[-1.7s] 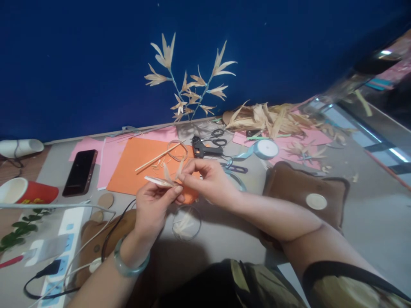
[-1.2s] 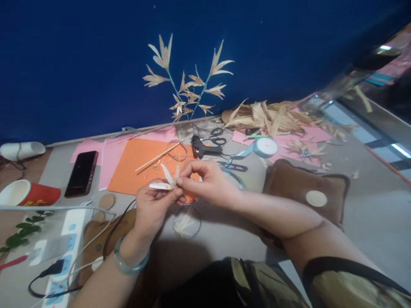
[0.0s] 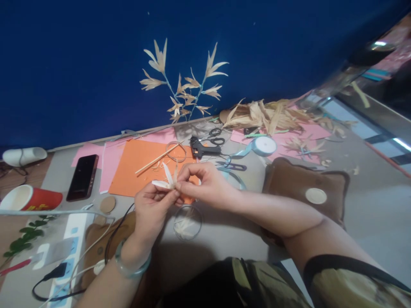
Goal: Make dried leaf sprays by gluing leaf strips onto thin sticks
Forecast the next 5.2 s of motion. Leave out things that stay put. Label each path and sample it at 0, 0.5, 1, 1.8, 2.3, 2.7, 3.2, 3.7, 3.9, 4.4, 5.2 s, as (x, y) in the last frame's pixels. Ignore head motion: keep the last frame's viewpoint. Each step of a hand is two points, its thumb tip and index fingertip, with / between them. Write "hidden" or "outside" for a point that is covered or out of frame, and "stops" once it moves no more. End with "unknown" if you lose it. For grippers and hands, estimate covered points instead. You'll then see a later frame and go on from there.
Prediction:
small dried leaf cluster: (168, 181) (169, 179) (167, 177) (165, 175) (164, 174) (165, 173) (169, 169) (167, 171) (167, 172) (168, 173) (165, 172)
left hand: (179, 189)/(173, 190) (179, 187)/(171, 189) (175, 185)/(168, 188) (175, 182)/(168, 188) (175, 183)/(169, 188) (176, 182)/(169, 184) (174, 180)/(171, 180) (175, 181)/(170, 183) stops
right hand: (177, 185)/(183, 192) (176, 185)/(181, 191) (174, 184)/(178, 188) (172, 181)/(176, 186) (173, 182)/(174, 187) (171, 179)/(176, 184) (173, 174)/(178, 179) (174, 175)/(179, 181) (175, 177)/(180, 182) (176, 179)/(181, 183) (174, 178)/(178, 185)

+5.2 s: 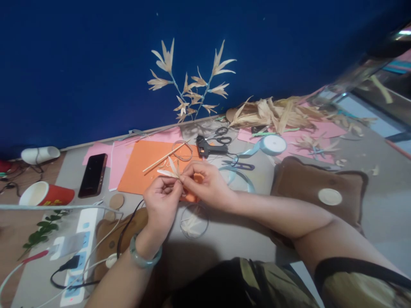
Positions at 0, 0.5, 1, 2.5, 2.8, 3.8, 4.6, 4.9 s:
left hand: (183, 179)/(177, 183) (181, 179)/(177, 182) (180, 180)/(177, 181) (179, 180)/(178, 182) (179, 178)/(175, 180) (180, 178)/(177, 179) (178, 175)/(174, 177) (176, 174)/(173, 177)
right hand: (182, 177)/(186, 184) (180, 176)/(183, 185) (183, 178)/(182, 183) (186, 178)/(182, 181) (181, 172)/(180, 177) (179, 175)/(184, 167) (206, 157)/(210, 167) (194, 154)/(191, 158)

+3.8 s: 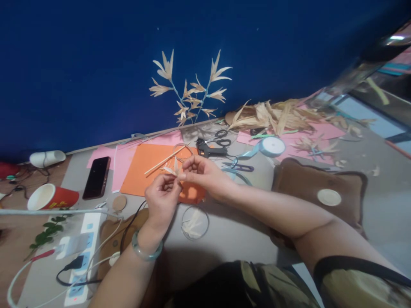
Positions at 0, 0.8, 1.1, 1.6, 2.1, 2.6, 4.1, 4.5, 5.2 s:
small dried leaf cluster: (174, 170) (169, 167) (167, 167) (166, 167) (166, 167) (167, 168) (163, 166) (156, 165) (155, 166)
left hand: (180, 179)/(177, 180) (178, 176)/(175, 179) (177, 176)/(173, 178) (177, 175)/(172, 179) (177, 175)/(172, 178) (175, 177)/(173, 178) (175, 174)/(171, 177) (170, 172)/(166, 175) (168, 173)/(166, 175)
right hand: (179, 176)/(184, 168) (205, 158)/(208, 168) (193, 156)/(190, 160) (189, 157)/(183, 173) (181, 169)/(176, 183) (180, 173)/(175, 184) (189, 154)/(178, 162) (200, 162)/(207, 161) (194, 175)/(198, 173)

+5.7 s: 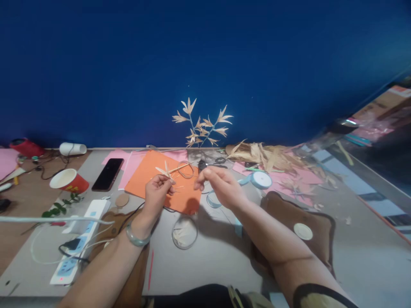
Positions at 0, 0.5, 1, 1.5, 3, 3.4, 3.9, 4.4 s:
small dried leaf cluster: (166, 172) (167, 174) (172, 175) (174, 176) (163, 165) (165, 166) stops
left hand: (174, 180)/(171, 181) (176, 181)/(173, 182) (180, 183)/(177, 183) (180, 185)/(179, 184) (170, 173)/(168, 174) (172, 175)/(169, 175) stops
right hand: (203, 172)/(202, 184) (180, 190)/(182, 179) (181, 185)/(184, 191) (181, 187)/(183, 189) (187, 208)/(189, 213) (185, 200)/(186, 203) (184, 219)/(188, 226) (184, 234)/(184, 236)

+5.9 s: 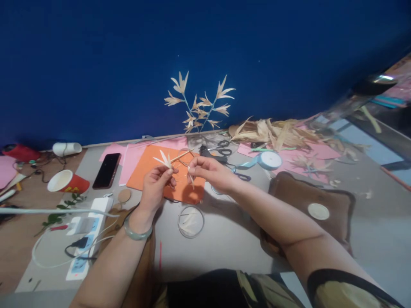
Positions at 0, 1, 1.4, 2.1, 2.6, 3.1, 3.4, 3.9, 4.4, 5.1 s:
small dried leaf cluster: (165, 161) (175, 167) (179, 168) (181, 169) (177, 169) (181, 173) (182, 173) (173, 168) (168, 162) (163, 159)
single dried leaf strip: (191, 178) (186, 171) (189, 170) (186, 170) (189, 167) (189, 167) (189, 167) (180, 164) (175, 157) (168, 155)
left hand: (173, 170)/(171, 170) (182, 177)/(180, 177) (184, 178)/(185, 177) (186, 179)/(185, 181) (184, 177)/(182, 178) (183, 179)/(183, 181) (184, 180)/(182, 179) (181, 176)/(177, 177) (174, 173)/(170, 174) (166, 169)/(167, 170)
right hand: (187, 170)/(191, 172) (191, 171)/(189, 172) (192, 171)/(189, 172) (188, 174)/(188, 174) (186, 172)/(188, 176) (187, 173)/(191, 180) (187, 174)/(190, 180) (205, 157)/(201, 154) (218, 159)/(217, 157) (213, 155)/(212, 146)

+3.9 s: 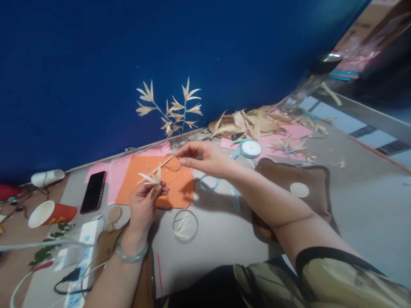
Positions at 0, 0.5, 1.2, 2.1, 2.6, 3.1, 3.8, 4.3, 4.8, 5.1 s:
small dried leaf cluster: (153, 178) (148, 173) (142, 171) stops
single dried leaf strip: (159, 173) (154, 167) (146, 166) stops
black hot glue gun: (193, 157) (193, 157) (188, 150) (167, 176) stops
left hand: (161, 185)/(159, 186) (155, 183)/(153, 184) (145, 181)/(148, 181) (144, 180)/(149, 182) stops
right hand: (179, 162)/(176, 160) (201, 158)/(200, 157) (193, 156)/(191, 147) (171, 184)/(177, 186) stops

